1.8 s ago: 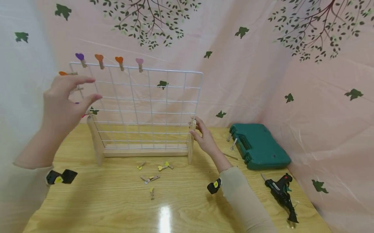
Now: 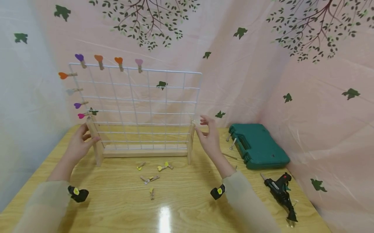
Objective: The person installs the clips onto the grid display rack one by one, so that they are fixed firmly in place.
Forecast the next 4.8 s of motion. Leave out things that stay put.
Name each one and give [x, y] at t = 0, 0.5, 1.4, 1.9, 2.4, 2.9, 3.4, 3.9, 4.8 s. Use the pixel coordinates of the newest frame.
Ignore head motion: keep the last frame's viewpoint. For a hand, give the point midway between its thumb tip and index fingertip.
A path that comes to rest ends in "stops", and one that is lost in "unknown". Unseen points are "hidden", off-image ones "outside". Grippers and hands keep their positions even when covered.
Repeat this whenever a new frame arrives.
yellow heart clip: [168, 165] [168, 165] [171, 168] [172, 157] [173, 121] [165, 68] [156, 68] stops
right hand: [197, 123] [173, 157] [169, 169] [171, 159] [171, 119] [166, 62] [154, 62] [153, 67] [162, 167]

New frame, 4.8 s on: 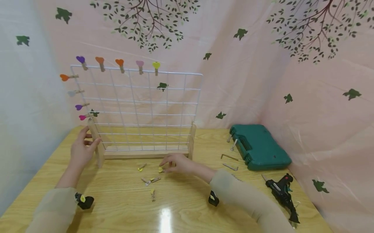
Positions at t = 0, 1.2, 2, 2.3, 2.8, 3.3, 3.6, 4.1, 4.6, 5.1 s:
yellow heart clip: [162, 170] [166, 164] [181, 92] [180, 70] stops
right hand: [163, 169] [165, 165] [181, 88] [180, 64] [177, 64] [176, 71] [163, 115] [152, 178] [151, 194] [154, 193]

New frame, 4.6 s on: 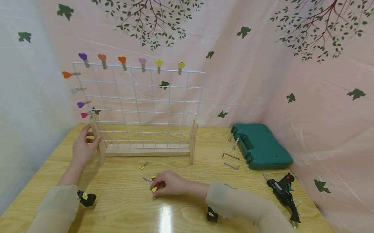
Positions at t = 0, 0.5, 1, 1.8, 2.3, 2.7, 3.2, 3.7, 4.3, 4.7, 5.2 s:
yellow heart clip: [154, 192] [157, 194] [167, 172] [200, 87] [200, 66] [197, 69] stops
right hand: [153, 193] [156, 191] [166, 172] [201, 82] [202, 61] [197, 65] [193, 72] [164, 132] [155, 175] [154, 177] [159, 176]

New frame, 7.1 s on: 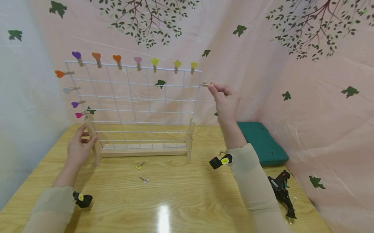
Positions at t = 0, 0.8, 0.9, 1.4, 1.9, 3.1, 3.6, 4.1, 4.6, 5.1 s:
pale blue heart clip: [144, 179] [144, 179] [144, 179] [144, 179] [144, 179] [158, 174] [172, 156] [198, 118] [204, 101] [200, 98]
right hand: [211, 84] [206, 86] [204, 91] [161, 141] [144, 179] [154, 178] [173, 155] [201, 118] [209, 101] [205, 97]

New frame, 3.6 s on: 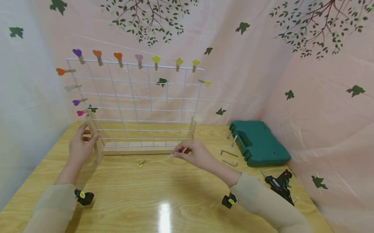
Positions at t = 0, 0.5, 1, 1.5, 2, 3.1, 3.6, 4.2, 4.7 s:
pale blue heart clip: [173, 155] [200, 117] [206, 100] [202, 96] stops
yellow heart clip: [141, 164] [141, 164] [141, 164] [141, 164] [141, 164] [141, 164] [140, 164] [147, 167] [157, 164]
right hand: [174, 155] [203, 117] [211, 100] [207, 96] [209, 96] [149, 158] [140, 167] [144, 170] [155, 166]

